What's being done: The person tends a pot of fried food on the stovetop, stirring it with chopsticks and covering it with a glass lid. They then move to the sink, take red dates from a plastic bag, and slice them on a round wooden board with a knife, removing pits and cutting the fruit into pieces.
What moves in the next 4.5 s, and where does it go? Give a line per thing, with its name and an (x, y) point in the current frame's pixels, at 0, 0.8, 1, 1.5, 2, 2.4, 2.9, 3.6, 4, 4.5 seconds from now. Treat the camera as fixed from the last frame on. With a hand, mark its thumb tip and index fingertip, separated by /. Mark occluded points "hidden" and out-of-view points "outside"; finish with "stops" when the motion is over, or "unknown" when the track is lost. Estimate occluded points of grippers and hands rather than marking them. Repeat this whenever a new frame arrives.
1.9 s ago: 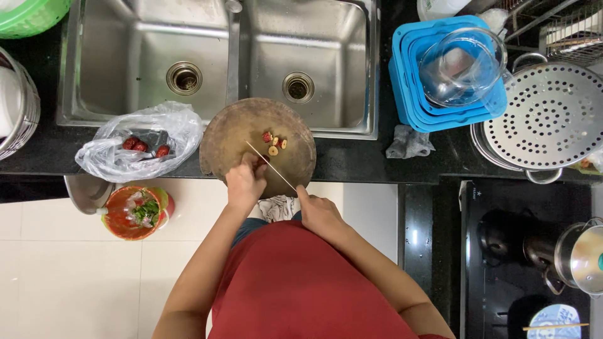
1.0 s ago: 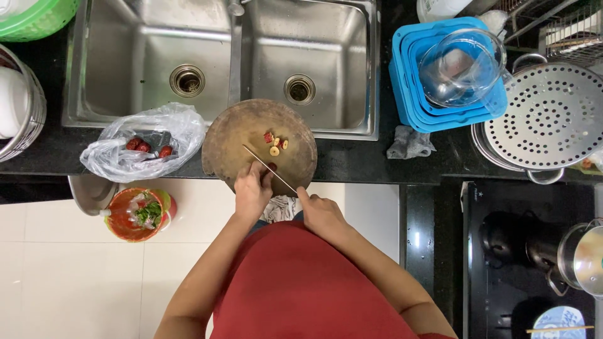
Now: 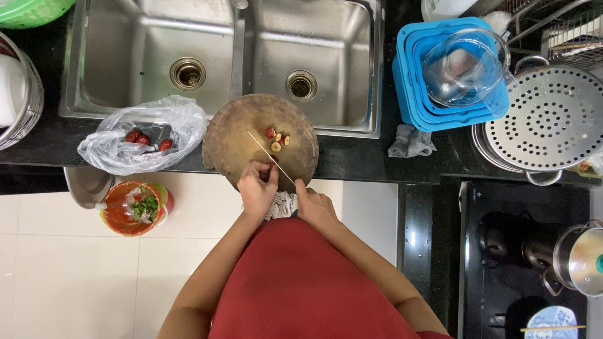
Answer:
kitchen knife: (273, 159) (276, 155) (269, 160) (278, 156) (288, 149) (277, 165) (277, 162) (271, 170) stops
red date: (269, 167) (266, 163) (266, 164) (270, 163) (262, 142) (262, 137) stops
red date: (165, 145) (165, 145) (165, 145) (165, 145) (165, 145) (166, 146) (167, 146) (250, 161) stops
left hand: (274, 167)/(268, 170) (269, 166)/(264, 165) (272, 168)/(266, 161) (272, 168)/(267, 163) (265, 146)/(260, 137) (174, 137)/(172, 131) (171, 151)/(164, 141) (255, 160)/(252, 154) stops
right hand: (302, 199)/(300, 184) (298, 191)/(300, 182) (304, 198)/(298, 179) (303, 192)/(302, 181) (307, 187)/(309, 179) (301, 196)/(302, 186) (301, 194)/(301, 184) (306, 202)/(302, 191) (305, 208)/(299, 191) (307, 208)/(301, 193)

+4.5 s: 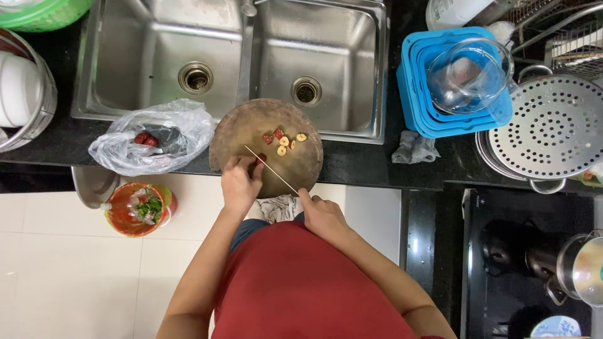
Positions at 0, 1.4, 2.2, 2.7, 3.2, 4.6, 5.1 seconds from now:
red date: (258, 160) (264, 158) (264, 164) (259, 165) (250, 171) (257, 164) (261, 166)
left hand: (261, 166)/(254, 159) (261, 166)/(262, 159) (260, 169)/(263, 162) (246, 176)/(259, 166) (253, 171)/(255, 160) (258, 168)/(259, 161) (263, 167)/(253, 163)

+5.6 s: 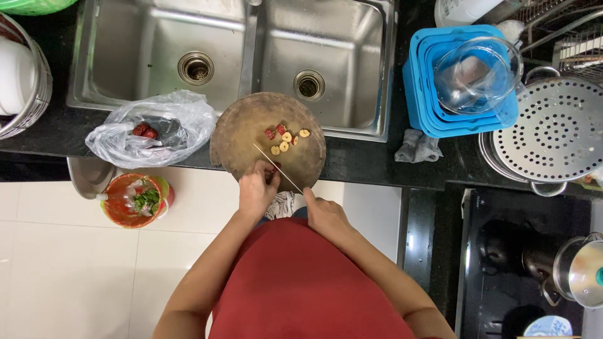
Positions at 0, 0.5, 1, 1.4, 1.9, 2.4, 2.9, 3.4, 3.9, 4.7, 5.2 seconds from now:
kitchen knife: (280, 170) (267, 160) (271, 164) (268, 162) (266, 163) (266, 163) (272, 169) (270, 166) (276, 159) (277, 154) (273, 166)
red date: (271, 169) (259, 163) (263, 163) (260, 162) (262, 162) (263, 161) (265, 166) (264, 172) (253, 168) (262, 152) (275, 153)
left hand: (276, 175)/(270, 169) (263, 166)/(258, 159) (265, 167)/(261, 165) (262, 167)/(259, 160) (263, 166)/(260, 161) (261, 169)/(262, 163) (269, 172)/(265, 164) (271, 176)/(267, 169) (257, 171)/(252, 167) (267, 157)/(261, 144) (153, 130)/(151, 126)
right hand: (312, 207)/(309, 192) (297, 196)/(296, 187) (304, 204)/(299, 187) (299, 198)/(297, 188) (299, 202)/(296, 186) (304, 198)/(297, 183) (307, 204)/(301, 188) (310, 201)/(301, 184) (301, 193)/(301, 182) (300, 190)/(303, 184) (299, 196)/(299, 187)

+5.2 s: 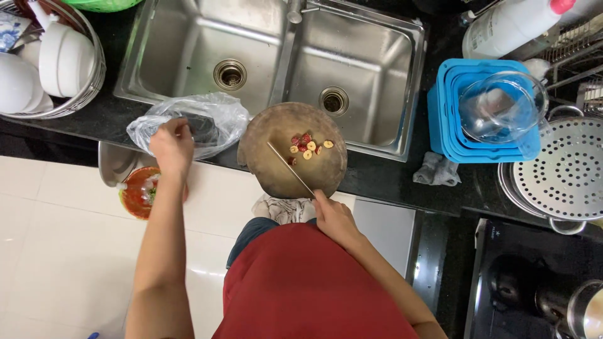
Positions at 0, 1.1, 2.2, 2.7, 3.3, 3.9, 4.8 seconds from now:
red date: hidden (206, 135) (275, 163) (284, 165) (278, 164) (282, 166) (287, 172)
left hand: (184, 125)/(183, 121) (204, 137)/(205, 131) (277, 162)/(277, 155) (285, 170)/(281, 166) (278, 172)/(281, 165) (283, 171)/(280, 165) (288, 179)/(284, 174)
right hand: (316, 204)/(316, 196) (318, 202)/(320, 196) (317, 210)/(313, 191) (326, 213)/(327, 208) (318, 206)/(315, 194) (320, 211)/(319, 199) (320, 215)/(318, 203)

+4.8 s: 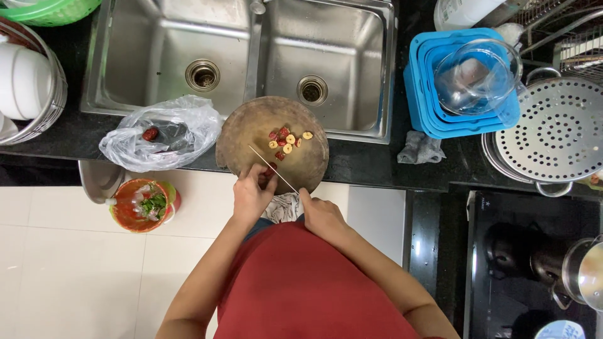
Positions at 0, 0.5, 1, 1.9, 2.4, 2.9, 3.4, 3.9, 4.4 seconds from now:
red date: (269, 169) (271, 172) (266, 166) (259, 169) (263, 166) stops
left hand: (271, 177)/(267, 172) (273, 179)/(270, 174) (268, 171)/(259, 163) (254, 173)/(260, 166) (267, 168)/(266, 159) (262, 169)/(260, 158) (262, 165)/(257, 161) (263, 166)/(261, 163) (261, 166)/(255, 161)
right hand: (309, 209)/(306, 197) (314, 208)/(307, 193) (304, 202)/(303, 189) (307, 198)/(308, 189) (304, 196)/(305, 189) (306, 199)/(307, 193) (310, 205)/(308, 195) (310, 208)/(306, 195) (301, 200)/(301, 193)

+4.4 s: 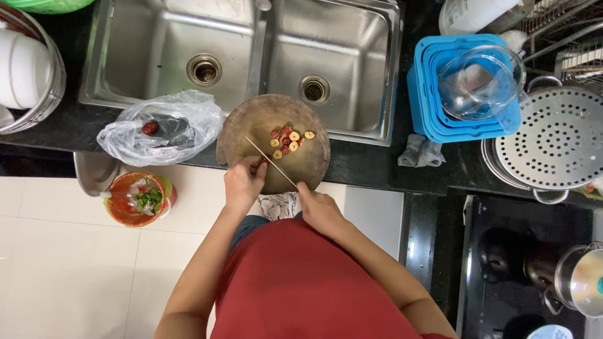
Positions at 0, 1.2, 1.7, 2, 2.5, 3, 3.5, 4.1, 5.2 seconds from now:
red date: (262, 162) (263, 163) (267, 165) (270, 168) (266, 165) (267, 167) (261, 164) (264, 156) (268, 143)
left hand: (264, 165)/(257, 159) (265, 166)/(260, 163) (268, 170)/(261, 165) (271, 174)/(269, 167) (266, 172)/(267, 165) (271, 168)/(264, 168) (254, 171)/(252, 169) (264, 160)/(258, 157) (206, 128)/(204, 125)
right hand: (303, 200)/(303, 193) (303, 201)/(304, 193) (306, 202)/(303, 191) (311, 207)/(306, 195) (305, 201)/(300, 187) (299, 196)/(298, 182) (293, 192)/(294, 183) (296, 189)/(299, 184) (300, 191)/(301, 186)

